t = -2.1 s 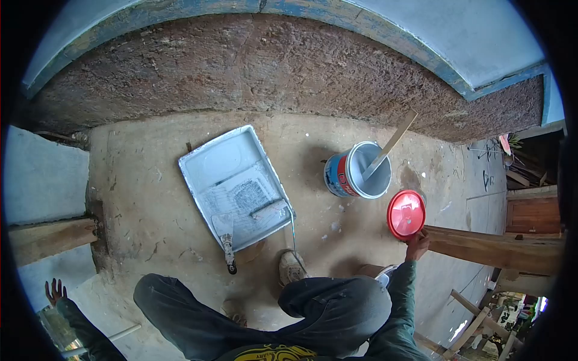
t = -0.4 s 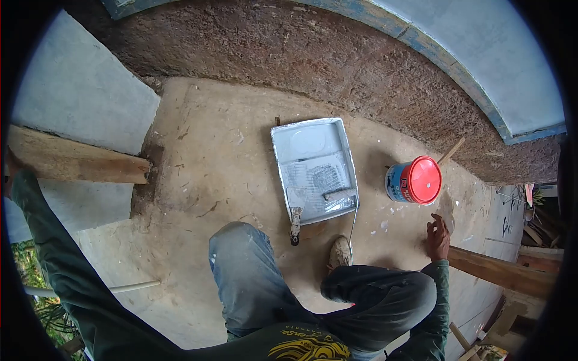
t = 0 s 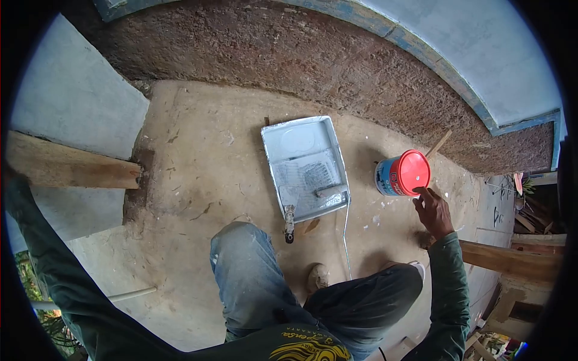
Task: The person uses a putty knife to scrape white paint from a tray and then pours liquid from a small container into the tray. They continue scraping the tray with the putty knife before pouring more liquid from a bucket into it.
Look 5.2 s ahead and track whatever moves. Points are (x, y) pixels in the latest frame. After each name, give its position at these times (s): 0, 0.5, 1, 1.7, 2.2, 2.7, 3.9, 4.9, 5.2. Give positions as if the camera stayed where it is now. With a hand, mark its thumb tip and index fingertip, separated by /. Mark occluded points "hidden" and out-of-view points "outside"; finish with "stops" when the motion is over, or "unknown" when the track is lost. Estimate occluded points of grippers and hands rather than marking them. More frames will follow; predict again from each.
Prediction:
paint-covered putty knife with black handle: (289, 215) (289, 215) (289, 215) (288, 214) (288, 212) (287, 213) (345, 130) (327, 138) (316, 138)
right hand: (419, 200)/(419, 190) (377, 227)/(380, 221) (332, 231)/(328, 224) (298, 231)/(290, 227) (299, 235)/(287, 230) (295, 234)/(287, 231) (349, 125)/(351, 126) (335, 136)/(334, 136) (325, 136)/(324, 136)

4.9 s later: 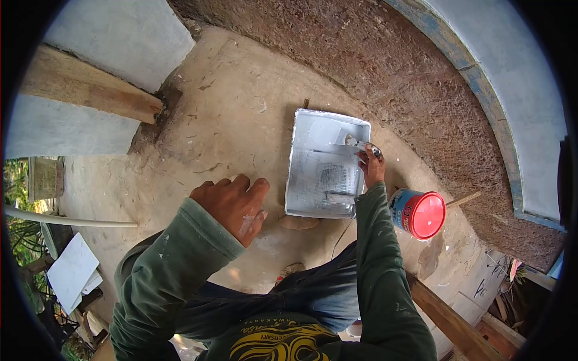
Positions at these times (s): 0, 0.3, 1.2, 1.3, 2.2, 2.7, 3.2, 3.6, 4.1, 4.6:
paint-covered putty knife with black handle: (359, 144) (349, 141) (331, 124) (326, 125) (326, 123) (329, 127) (338, 134) (329, 130) (325, 121) (339, 127)
left hand: (257, 215)/(258, 188) (257, 214)/(256, 187) (259, 210)/(261, 183) (261, 209)/(261, 182) (170, 255)/(164, 235) (188, 197)/(182, 178) (213, 204)/(209, 167) (215, 202)/(209, 163) (217, 189)/(208, 167) (200, 192)/(205, 169)
right hand: (368, 146)/(367, 146) (359, 143)/(358, 143) (333, 123)/(337, 123) (329, 125)/(335, 123) (326, 123)/(333, 114) (329, 129)/(337, 121) (341, 133)/(349, 131) (331, 132)/(339, 126) (330, 123)/(337, 117) (341, 131)/(345, 127)

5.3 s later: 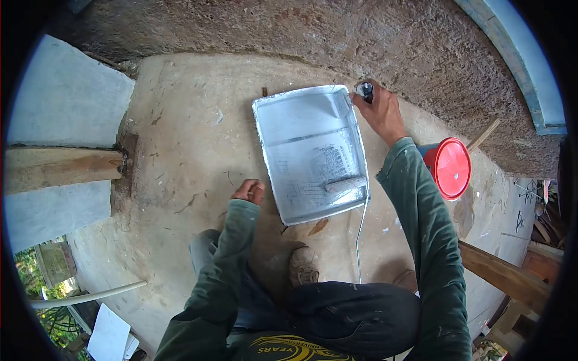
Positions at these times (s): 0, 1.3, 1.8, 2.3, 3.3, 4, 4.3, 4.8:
paint-covered putty knife with black handle: (352, 97) (343, 105) (339, 92) (334, 95) (322, 98) (321, 96) (321, 96) (311, 98)
left hand: (260, 185)/(259, 182) (285, 209)/(285, 208) (286, 208)/(286, 208) stops
right hand: (355, 95)/(365, 90) (355, 98)/(356, 105) (339, 86)/(355, 85) (333, 91)/(348, 82) (326, 92)/(342, 83) (320, 91)/(335, 83) (321, 90)/(336, 81) (315, 87)/(330, 82)

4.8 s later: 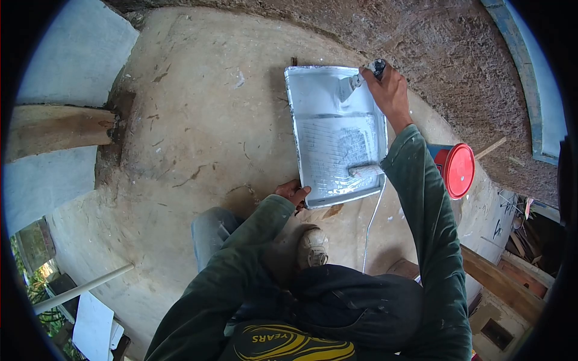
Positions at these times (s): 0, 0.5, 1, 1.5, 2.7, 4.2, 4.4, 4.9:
paint-covered putty knife with black handle: (359, 79) (365, 80) (354, 80) (345, 80) (331, 77) (351, 77) (386, 83) (387, 82)
right hand: (367, 70)/(380, 69) (370, 71)/(384, 69) (360, 73)/(373, 75) (353, 70)/(362, 81) (336, 70)/(345, 80) (362, 71)/(371, 73) (392, 78)/(402, 77) (391, 79)/(398, 84)

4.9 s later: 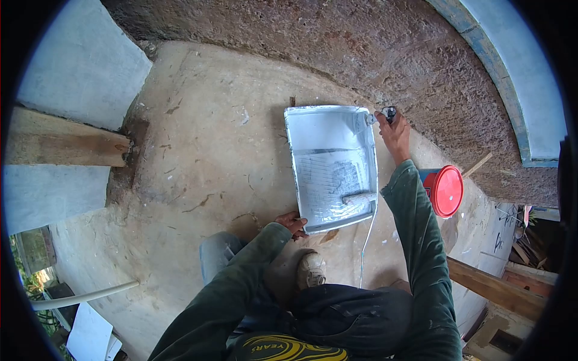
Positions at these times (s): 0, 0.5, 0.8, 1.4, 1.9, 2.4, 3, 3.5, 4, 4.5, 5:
paint-covered putty knife with black handle: (374, 117) (364, 116) (357, 118) (339, 120) (320, 119) (305, 116) (318, 118) (338, 119) (352, 119) (364, 119) (369, 118)
right hand: (377, 115)/(384, 118) (368, 113)/(376, 116) (364, 112)/(371, 118) (344, 115)/(354, 116) (322, 114)/(334, 116) (307, 115)/(318, 115) (323, 114)/(333, 116) (345, 113)/(353, 117) (358, 112)/(366, 117) (369, 113)/(378, 118) (372, 114)/(382, 114)

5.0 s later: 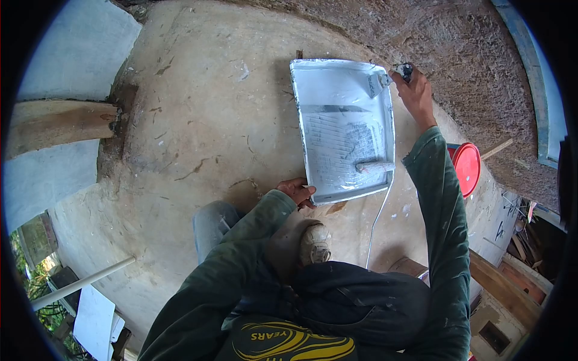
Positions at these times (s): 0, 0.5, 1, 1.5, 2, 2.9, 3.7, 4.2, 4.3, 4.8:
paint-covered putty knife with black handle: (388, 78) (386, 77) (386, 79) (385, 78) (367, 76) (333, 70) (311, 68) (334, 64) (356, 68) (393, 77)
right hand: (393, 73)/(403, 76) (389, 75)/(399, 66) (390, 75)/(400, 71) (388, 75)/(398, 72) (374, 69)/(384, 72) (337, 64)/(351, 68) (314, 62)/(328, 64) (343, 57)/(356, 63) (362, 61)/(374, 64) (396, 74)/(406, 74)

